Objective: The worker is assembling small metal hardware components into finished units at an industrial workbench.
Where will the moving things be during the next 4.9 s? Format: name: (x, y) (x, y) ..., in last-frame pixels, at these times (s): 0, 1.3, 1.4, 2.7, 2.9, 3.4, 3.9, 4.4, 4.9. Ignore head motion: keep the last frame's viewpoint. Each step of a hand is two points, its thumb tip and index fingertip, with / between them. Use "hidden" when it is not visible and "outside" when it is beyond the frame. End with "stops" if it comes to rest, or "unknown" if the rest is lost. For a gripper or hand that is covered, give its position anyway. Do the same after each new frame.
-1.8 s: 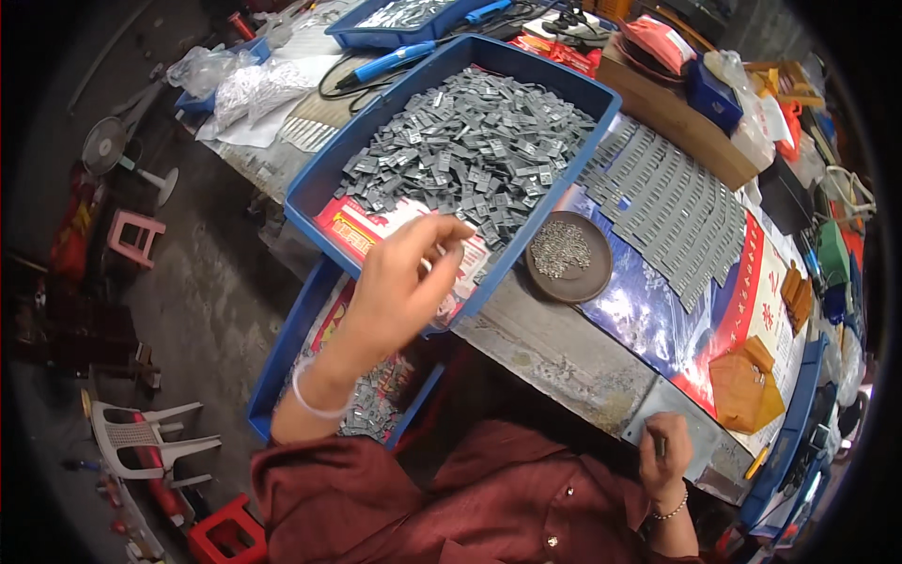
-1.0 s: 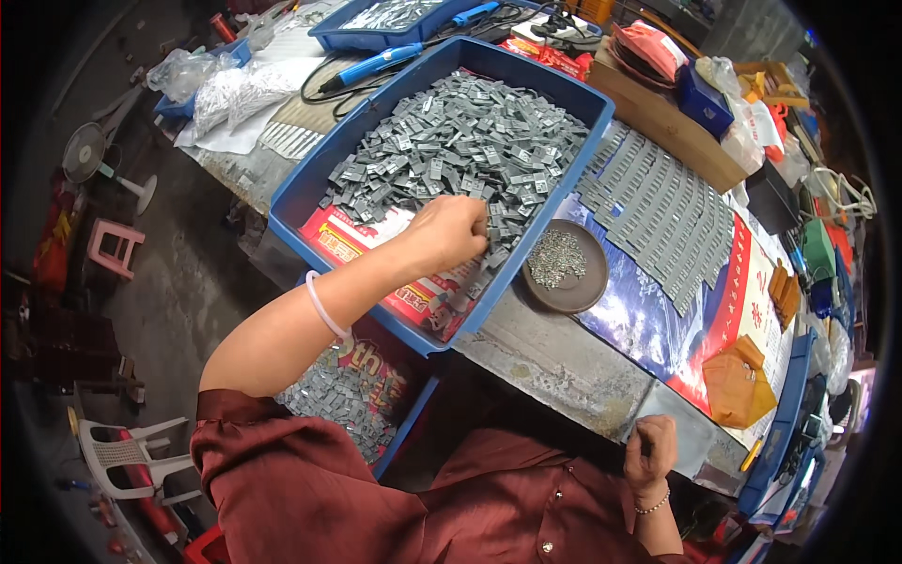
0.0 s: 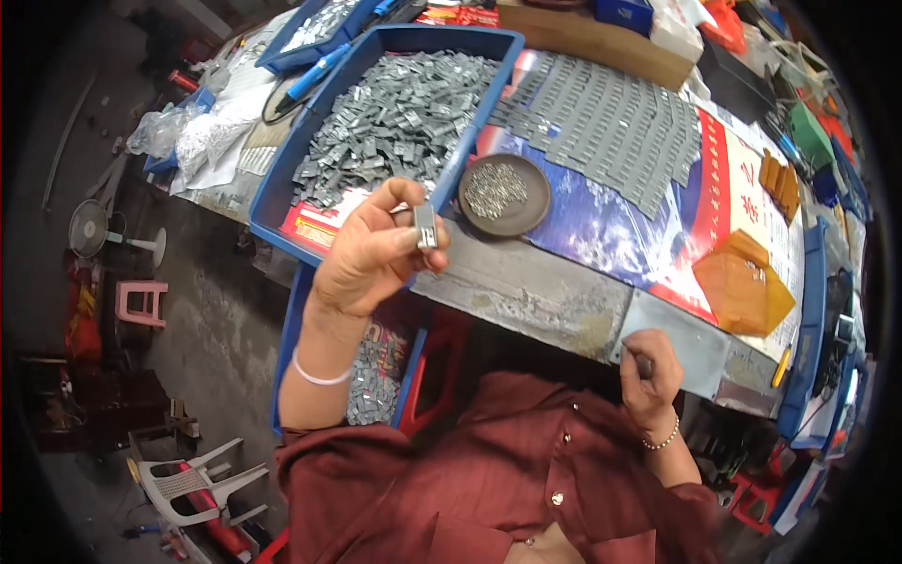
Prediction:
small gray rectangular housing: (424, 226) (631, 378) (631, 378) (616, 387) (616, 387) (621, 392) (637, 392) (630, 392) (626, 379)
tiny silver metal clip: hidden hidden hidden (737, 278) (738, 277) (672, 373) (643, 387) (635, 384) hidden
left hand: (409, 232)/(418, 199) (626, 380)/(632, 367) (625, 379)/(631, 366) (613, 389)/(622, 377) (614, 388)/(622, 378) (618, 389)/(623, 382) (631, 390)/(629, 387) (624, 387)/(624, 383) (616, 378)/(627, 354)
right hand: (626, 353)/(630, 347) (716, 339)/(718, 334) (738, 318)/(738, 315) (746, 287)/(748, 282) (745, 286)/(750, 284) (678, 381)/(683, 373) (652, 391)/(653, 375) (643, 386)/(642, 386) (637, 385)/(641, 383)

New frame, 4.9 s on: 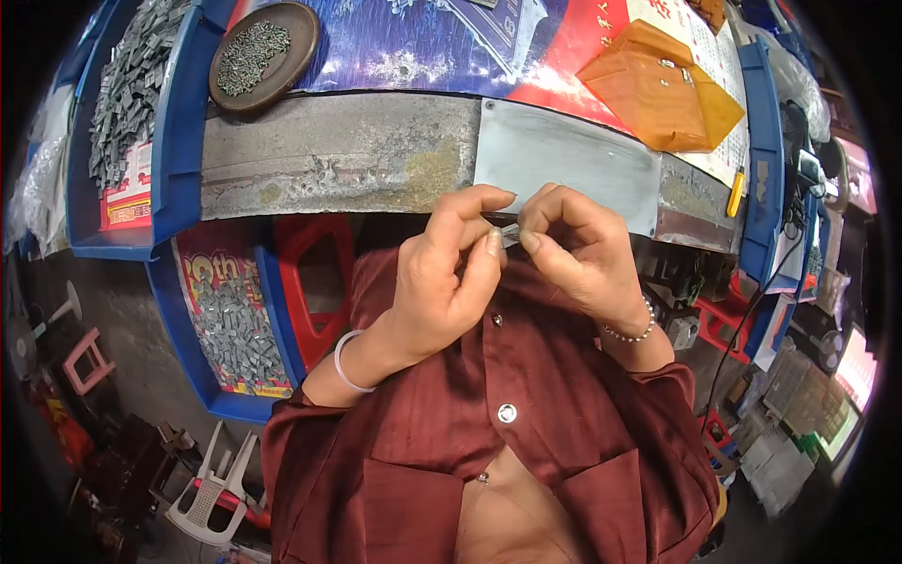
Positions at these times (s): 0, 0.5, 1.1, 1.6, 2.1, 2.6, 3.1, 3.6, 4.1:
small gray rectangular housing: (509, 235) (502, 227) (485, 248) (485, 236) (488, 232) (502, 242) (581, 172) outside outside
left hand: (491, 237)/(498, 199) (492, 240)/(499, 199) (497, 242)/(490, 207) (494, 245)/(488, 195) (482, 240)/(476, 184) (484, 250)/(486, 184) (470, 195)/(457, 132) (382, 135)/(355, 98) (408, 137)/(396, 106)
right hand: (528, 240)/(535, 236) (519, 231)/(525, 231) (509, 228)/(519, 198) (512, 237)/(515, 209) (511, 248)/(504, 208) (515, 258)/(515, 229) (569, 194)/(579, 169) outside outside

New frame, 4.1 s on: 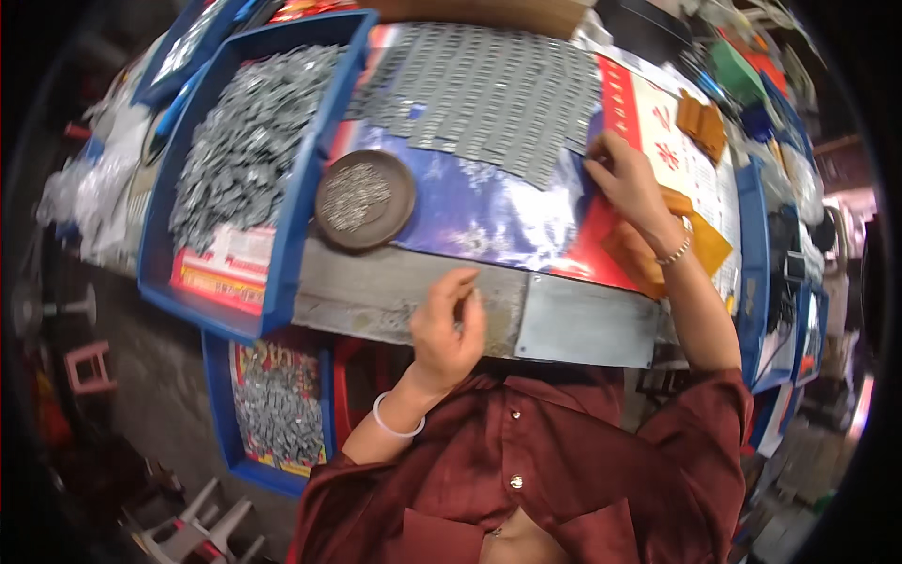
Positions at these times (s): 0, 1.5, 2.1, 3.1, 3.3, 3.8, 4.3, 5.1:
small gray rectangular housing: hidden hidden hidden hidden (284, 188) (454, 365) (570, 376) (533, 377)
left hand: (472, 296)/(467, 272) (446, 350)/(442, 335) (440, 348)/(435, 326) (287, 210)/(288, 201) (280, 222)/(278, 208) (426, 371)/(439, 353) (557, 375)/(567, 364) (525, 379)/(533, 365)
right hand: (590, 163)/(594, 155) (578, 127)/(582, 100) (602, 137)/(601, 119) (561, 336)/(562, 328) (559, 336)/(557, 329) (490, 387)/(496, 344) (587, 373)/(592, 357) (676, 230)/(677, 225)

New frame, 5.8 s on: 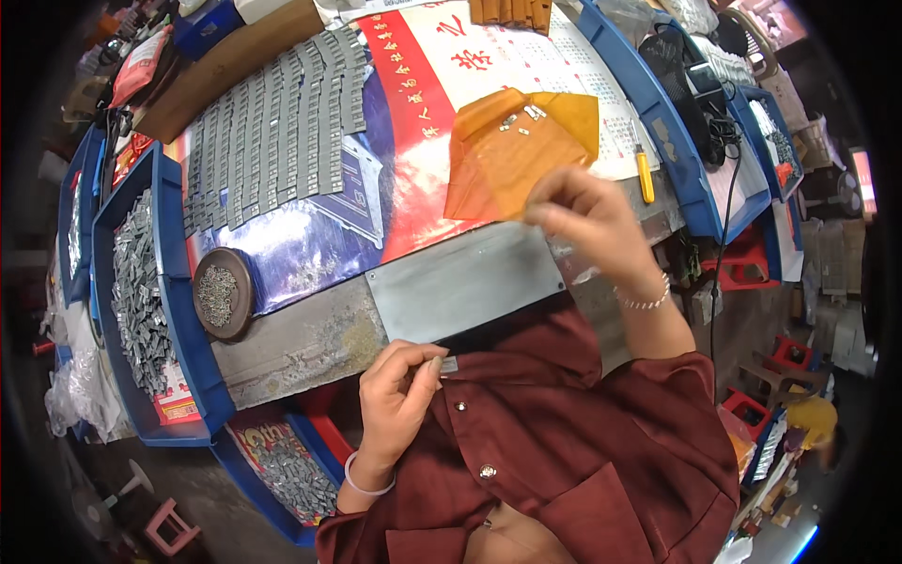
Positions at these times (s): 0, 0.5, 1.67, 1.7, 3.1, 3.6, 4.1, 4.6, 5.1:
small gray rectangular housing: (447, 364) (464, 345) (462, 362) (460, 363) (415, 339) (420, 344) (433, 358) stops
tiny silver metal clip: (526, 219) (466, 316) (449, 337) (450, 338) hidden hidden hidden hidden hidden
left hand: (436, 362)/(440, 352) (451, 345)/(452, 334) (448, 344)/(448, 341) (446, 345)/(447, 342) (410, 352)/(397, 344) (417, 360)/(400, 349) (433, 368)/(418, 345) stops
right hand: (535, 214)/(536, 209) (480, 311)/(466, 305) (460, 330)/(450, 326) (460, 329)/(450, 326) (425, 345)/(431, 342) (423, 347)/(431, 323) (442, 356)/(432, 335) stops

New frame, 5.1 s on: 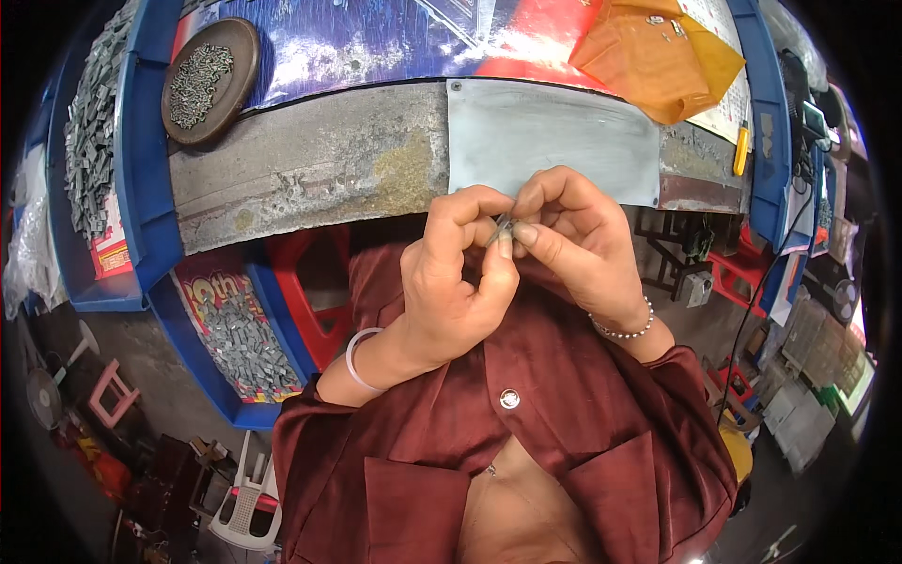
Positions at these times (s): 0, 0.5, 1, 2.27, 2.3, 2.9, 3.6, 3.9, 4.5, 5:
small gray rectangular housing: (505, 226) (501, 226) (500, 235) (484, 235) (483, 234) (483, 230) (497, 233) (504, 245) outside hidden
left hand: (500, 241)/(495, 197) (493, 240)/(482, 192) (489, 241)/(478, 183) (480, 242)/(475, 190) (478, 242)/(473, 191) (475, 238)/(464, 181) (477, 237)/(469, 169) (486, 243)/(483, 166) (368, 217)/(323, 176) (346, 230)/(331, 202)
right hand: (524, 230)/(515, 203) (523, 228)/(515, 199) (522, 231)/(511, 203) (505, 233)/(502, 208) (503, 232)/(501, 208) (497, 233)/(498, 207) (518, 249)/(512, 216) (528, 251)/(531, 228) outside outside

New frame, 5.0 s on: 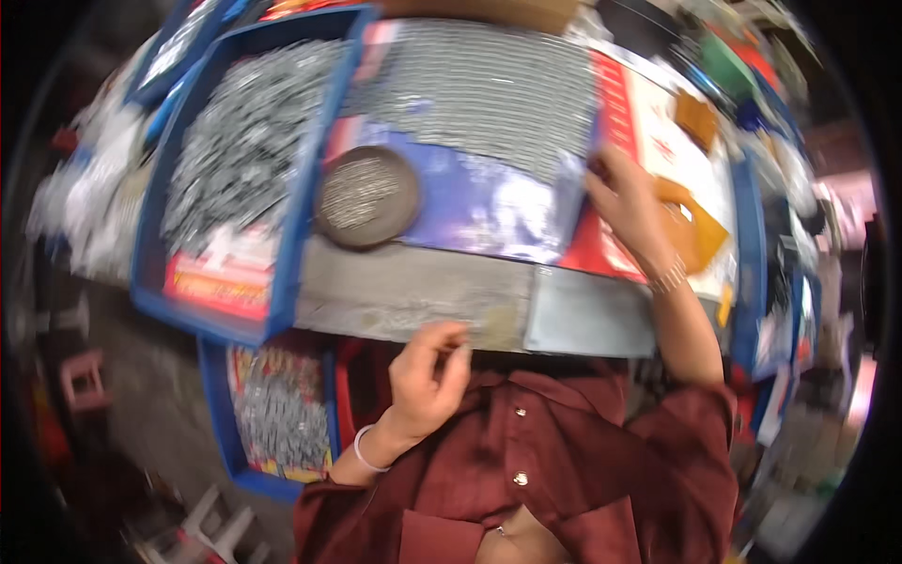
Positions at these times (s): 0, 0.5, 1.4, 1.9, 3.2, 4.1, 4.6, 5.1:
small gray rectangular housing: hidden hidden (371, 312) (529, 355) (552, 371) (600, 368) (581, 373) (577, 372)
tiny silver metal clip: hidden hidden hidden hidden (679, 224) (606, 353) (586, 359) (582, 361)
left hand: (458, 349)/(457, 327) (257, 240)/(258, 222) (356, 300)/(357, 279) (519, 345)/(516, 336) (549, 362)/(555, 353) (592, 353)/(597, 353) (574, 361)/(577, 361) (572, 367)/(574, 358)
right hand: (589, 177)/(596, 168) (588, 310)/(586, 305) (552, 353)/(551, 347) (538, 362)/(533, 361) (685, 232)/(681, 219) (613, 359)/(624, 348) (604, 363)/(607, 338) (613, 352)/(617, 348)

